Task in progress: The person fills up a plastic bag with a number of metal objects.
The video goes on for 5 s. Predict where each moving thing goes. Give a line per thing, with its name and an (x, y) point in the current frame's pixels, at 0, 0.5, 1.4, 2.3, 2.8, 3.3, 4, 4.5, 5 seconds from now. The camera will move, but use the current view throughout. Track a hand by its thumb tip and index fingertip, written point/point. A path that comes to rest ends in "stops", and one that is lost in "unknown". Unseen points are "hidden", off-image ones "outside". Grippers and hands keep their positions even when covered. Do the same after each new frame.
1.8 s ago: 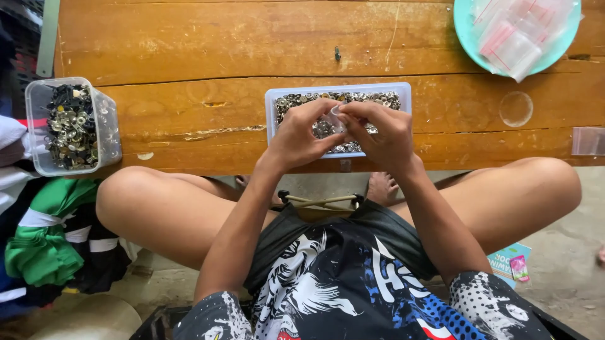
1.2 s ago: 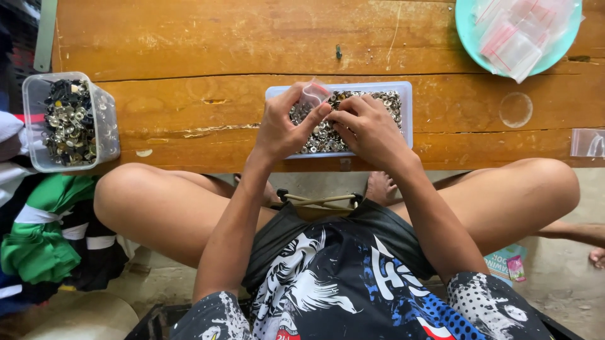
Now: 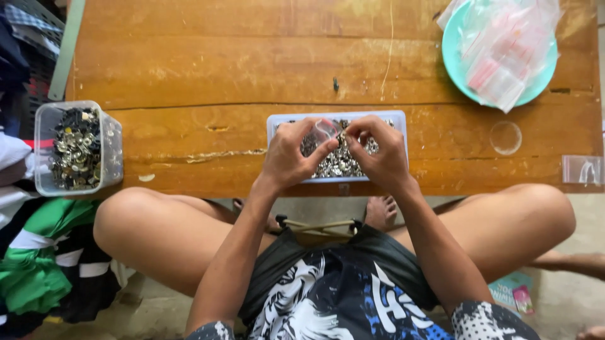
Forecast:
small clear zip bag: (323, 132) (327, 138) (305, 114) (306, 127) (309, 123) (309, 126) (333, 145) (331, 144) (314, 133)
left hand: (339, 144)/(334, 127) (344, 151)/(338, 128) (321, 120)/(318, 109) (321, 133)/(318, 121) (325, 130)/(322, 116) (325, 134)/(321, 119) (349, 157)/(343, 138) (346, 155)/(339, 139) (331, 139)/(326, 124)
right hand: (345, 136)/(347, 133) (344, 136)/(345, 131) (328, 154)/(314, 142) (321, 165)/(322, 160) (330, 156)/(324, 152) (321, 163)/(321, 164) (350, 139)/(347, 135) (357, 135)/(351, 131) (338, 158)/(334, 151)

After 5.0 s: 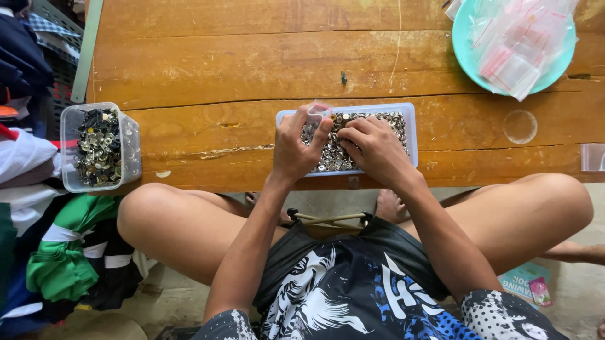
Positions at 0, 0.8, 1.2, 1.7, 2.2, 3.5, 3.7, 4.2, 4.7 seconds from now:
small clear zip bag: (316, 116) (320, 117) (321, 117) (328, 123) (341, 134) (334, 120) (331, 125) stops
left hand: (333, 121)/(328, 107) (337, 123)/(332, 114) (339, 124)/(333, 113) (346, 132)/(339, 118) (352, 143)/(345, 127) (347, 126)/(331, 131) (343, 126)/(338, 127) (342, 125)/(340, 119) (342, 131)/(340, 121)
right hand: (342, 143)/(339, 136) (349, 131)/(345, 129) (342, 147)/(341, 138) (352, 130)/(351, 127) (355, 128)/(351, 122) (354, 127)/(347, 118) (354, 127)/(346, 118) (352, 127)/(346, 120) (352, 131)/(345, 124)

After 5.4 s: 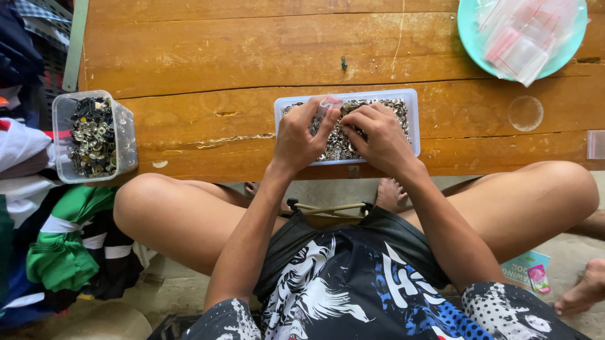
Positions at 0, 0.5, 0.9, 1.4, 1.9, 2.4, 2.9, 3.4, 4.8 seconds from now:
small clear zip bag: (325, 108) (318, 102) (317, 99) (319, 101) (341, 117) (322, 101) (324, 99) (322, 96) (343, 105)
left hand: (339, 112)/(337, 106) (328, 104)/(330, 98) (326, 103)/(326, 99) (333, 106)/(332, 98) (353, 126)/(346, 110) (335, 106)/(335, 98) (338, 106)/(335, 94) (341, 99)/(333, 98) (354, 113)/(346, 94)
right hand: (345, 129)/(340, 124) (361, 116)/(352, 106) (349, 112)/(342, 104) (348, 113)/(343, 112) (357, 106)/(354, 106) (353, 111)/(351, 109) (350, 117)/(353, 115) (354, 109)/(354, 108) (364, 93)/(362, 90)

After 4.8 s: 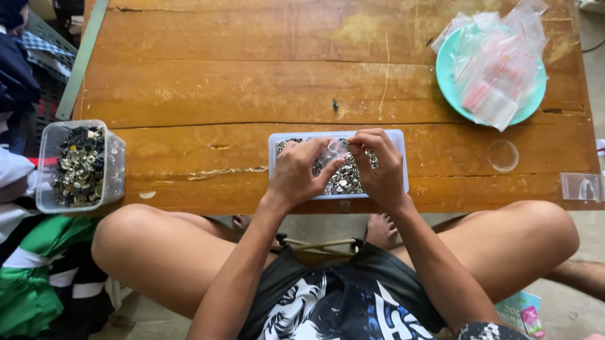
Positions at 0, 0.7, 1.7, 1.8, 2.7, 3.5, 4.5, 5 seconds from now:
small clear zip bag: (331, 153) (327, 151) (310, 145) (310, 145) (312, 147) (330, 161) (311, 147) (299, 149)
left hand: (342, 161)/(333, 142) (335, 158)/(331, 145) (321, 147)/(320, 137) (321, 149)/(321, 139) (324, 150)/(323, 140) (341, 168)/(336, 150) (325, 151)/(324, 141) (316, 148)/(314, 143)
right hand: (351, 143)/(350, 139) (351, 141)/(345, 135) (333, 158)/(330, 156) (332, 160)/(331, 158) (329, 165)/(326, 162) (342, 154)/(340, 152) (330, 163)/(325, 158) (331, 157)/(326, 154)

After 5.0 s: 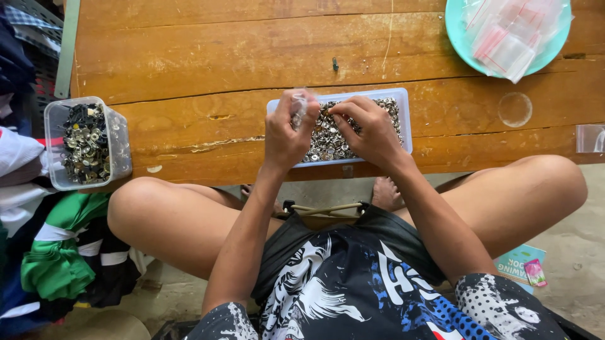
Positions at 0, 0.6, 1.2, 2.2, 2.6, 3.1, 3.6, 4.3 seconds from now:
small clear zip bag: (300, 107) (345, 109) (335, 121) (342, 128) (346, 133) (327, 114) (328, 110) (338, 125)
left hand: (317, 105)/(315, 100) (343, 136)/(341, 122) (347, 135)/(339, 124) (357, 151)/(353, 119) (363, 150)/(362, 119) (345, 120)/(343, 105) (345, 121)/(331, 106) (352, 135)/(339, 115)
right hand: (335, 115)/(329, 112) (350, 107)/(351, 91) (347, 109)/(350, 111) (349, 125)/(350, 126) (350, 136)/(346, 121) (347, 126)/(346, 116) (355, 111)/(348, 107) (354, 117)/(351, 112)

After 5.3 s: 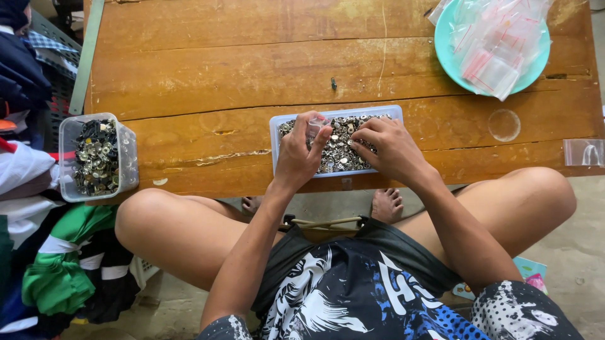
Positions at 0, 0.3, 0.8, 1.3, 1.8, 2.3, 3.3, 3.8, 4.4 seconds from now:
small clear zip bag: (316, 128) (332, 136) (338, 148) (319, 135) (332, 139) (337, 145) (332, 143) (344, 149) (254, 119)
left hand: (330, 129)/(323, 118) (345, 145)/(334, 125) (348, 153)/(346, 131) (335, 136)/(328, 124) (345, 143)/(336, 129) (345, 148)/(340, 137) (344, 141)/(336, 141) (350, 155)/(345, 137) (263, 110)/(272, 110)
right hand: (353, 145)/(353, 141) (358, 139)/(356, 139) (353, 138)/(350, 136) (359, 143)/(356, 136) (355, 139)/(353, 135) (351, 140)/(347, 137) (356, 138)/(355, 134) (352, 138)/(351, 136) (337, 146)/(330, 137)

